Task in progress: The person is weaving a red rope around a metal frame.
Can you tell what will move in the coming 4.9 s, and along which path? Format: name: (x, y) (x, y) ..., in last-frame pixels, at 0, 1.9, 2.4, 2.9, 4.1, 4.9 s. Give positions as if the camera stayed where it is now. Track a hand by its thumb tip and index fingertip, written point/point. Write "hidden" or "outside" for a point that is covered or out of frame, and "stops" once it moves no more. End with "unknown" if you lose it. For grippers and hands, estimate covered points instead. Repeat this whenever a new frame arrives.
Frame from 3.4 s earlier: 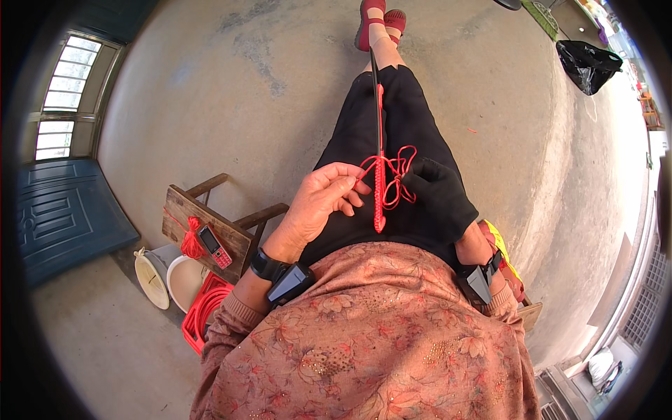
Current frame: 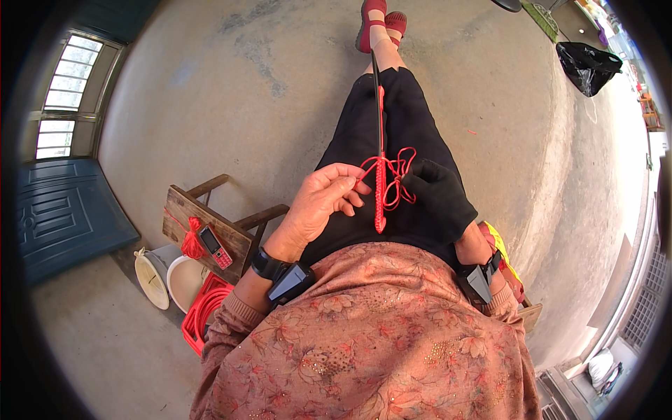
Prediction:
thin red weaving rope: (397, 177) (397, 178) (397, 178) (397, 178) (403, 162) (316, 141)
right hand: (403, 178)/(404, 182) (402, 177)/(405, 184) (403, 177)/(406, 184) (403, 177)/(405, 182) (410, 164)/(410, 167) (426, 152)/(425, 142)

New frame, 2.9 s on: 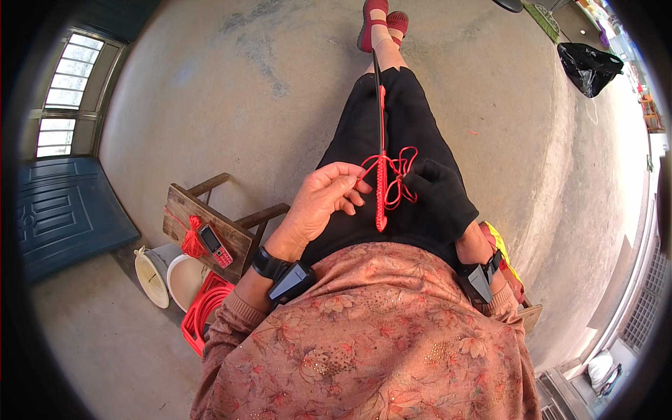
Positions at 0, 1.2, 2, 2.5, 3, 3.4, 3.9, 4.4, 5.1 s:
thin red weaving rope: (398, 177) (404, 162) (318, 140) (303, 141) (297, 171) (256, 111) (370, 169) (374, 157) (472, 203)
right hand: (404, 177)/(406, 182) (412, 164)/(411, 166) (428, 151)/(427, 141) (396, 143)/(387, 143) (399, 166)/(390, 152) (380, 141)/(369, 138) (416, 154)/(413, 161) (391, 170)/(388, 167) (502, 203)/(480, 163)

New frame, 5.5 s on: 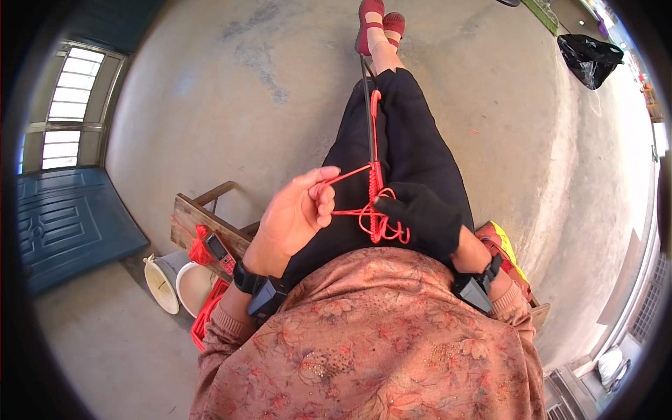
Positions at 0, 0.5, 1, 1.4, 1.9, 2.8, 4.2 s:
black metal frame with red-wrapped ring: (374, 150) (374, 150) (365, 152) (373, 152) (369, 155) (234, 186) (277, 200)
thin red weaving rope: (373, 212) (361, 220) (368, 228) (414, 207) (443, 229) (478, 235) (478, 205)
left hand: (312, 169)/(336, 172) (342, 173)/(353, 184) (361, 182)/(370, 188) (339, 166)/(349, 159) (365, 179)/(383, 168) (387, 210)/(374, 217) (368, 207)/(371, 219)
right hand: (375, 203)/(378, 210) (358, 214)/(363, 222) (358, 219)/(352, 214) (431, 200)/(427, 200) (465, 218)/(457, 219) (504, 233)/(498, 233) (513, 209)/(515, 192)

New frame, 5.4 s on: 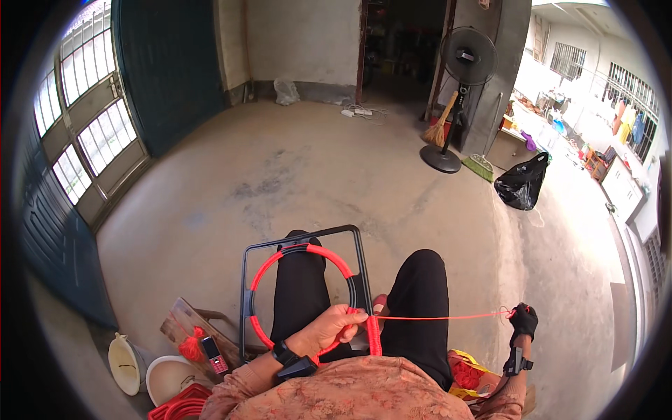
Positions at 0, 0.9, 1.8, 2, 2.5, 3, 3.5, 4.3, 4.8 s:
thin red weaving rope: (462, 317) (430, 314) (415, 316) (388, 301) (364, 316) (405, 291) (435, 313) (386, 289) (392, 296)
left hand: (364, 313)/(363, 318) (355, 306)/(353, 309) (359, 313)/(362, 308) (363, 316)/(362, 310) (357, 310)/(362, 302) (354, 307)/(362, 299) (357, 309)/(361, 308) (359, 309)/(360, 314) (352, 296)/(359, 307)
right hand: (519, 303)/(518, 303) (451, 307)/(450, 300) (377, 337)/(375, 332) (363, 320)/(366, 320) (374, 309)/(370, 299) (432, 280)/(431, 276) (466, 293)/(461, 282) (399, 285)/(393, 288) (399, 280)/(396, 272)

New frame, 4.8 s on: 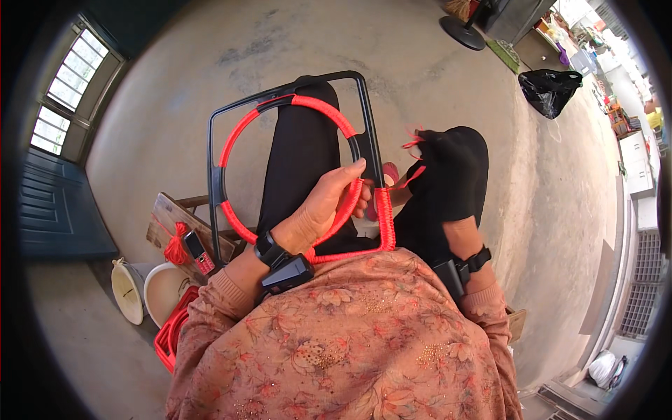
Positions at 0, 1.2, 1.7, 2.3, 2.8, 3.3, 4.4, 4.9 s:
thin red weaving rope: (415, 170) (372, 179) (425, 167) (424, 190) (405, 208) (394, 180) (448, 160) (405, 180)
left hand: (360, 165)/(368, 181) (374, 188)/(369, 187) (369, 193)/(371, 180) (374, 188)/(375, 186) (378, 188)/(372, 189) (375, 198)/(374, 198) (364, 178)/(369, 176) (368, 179)/(371, 185)
right hand: (425, 150)/(423, 138) (379, 190)/(372, 192) (449, 175)/(443, 168) (472, 218)/(469, 197) (418, 193)/(419, 205) (390, 177)/(381, 183) (506, 157)/(508, 149) (415, 195)/(408, 191)

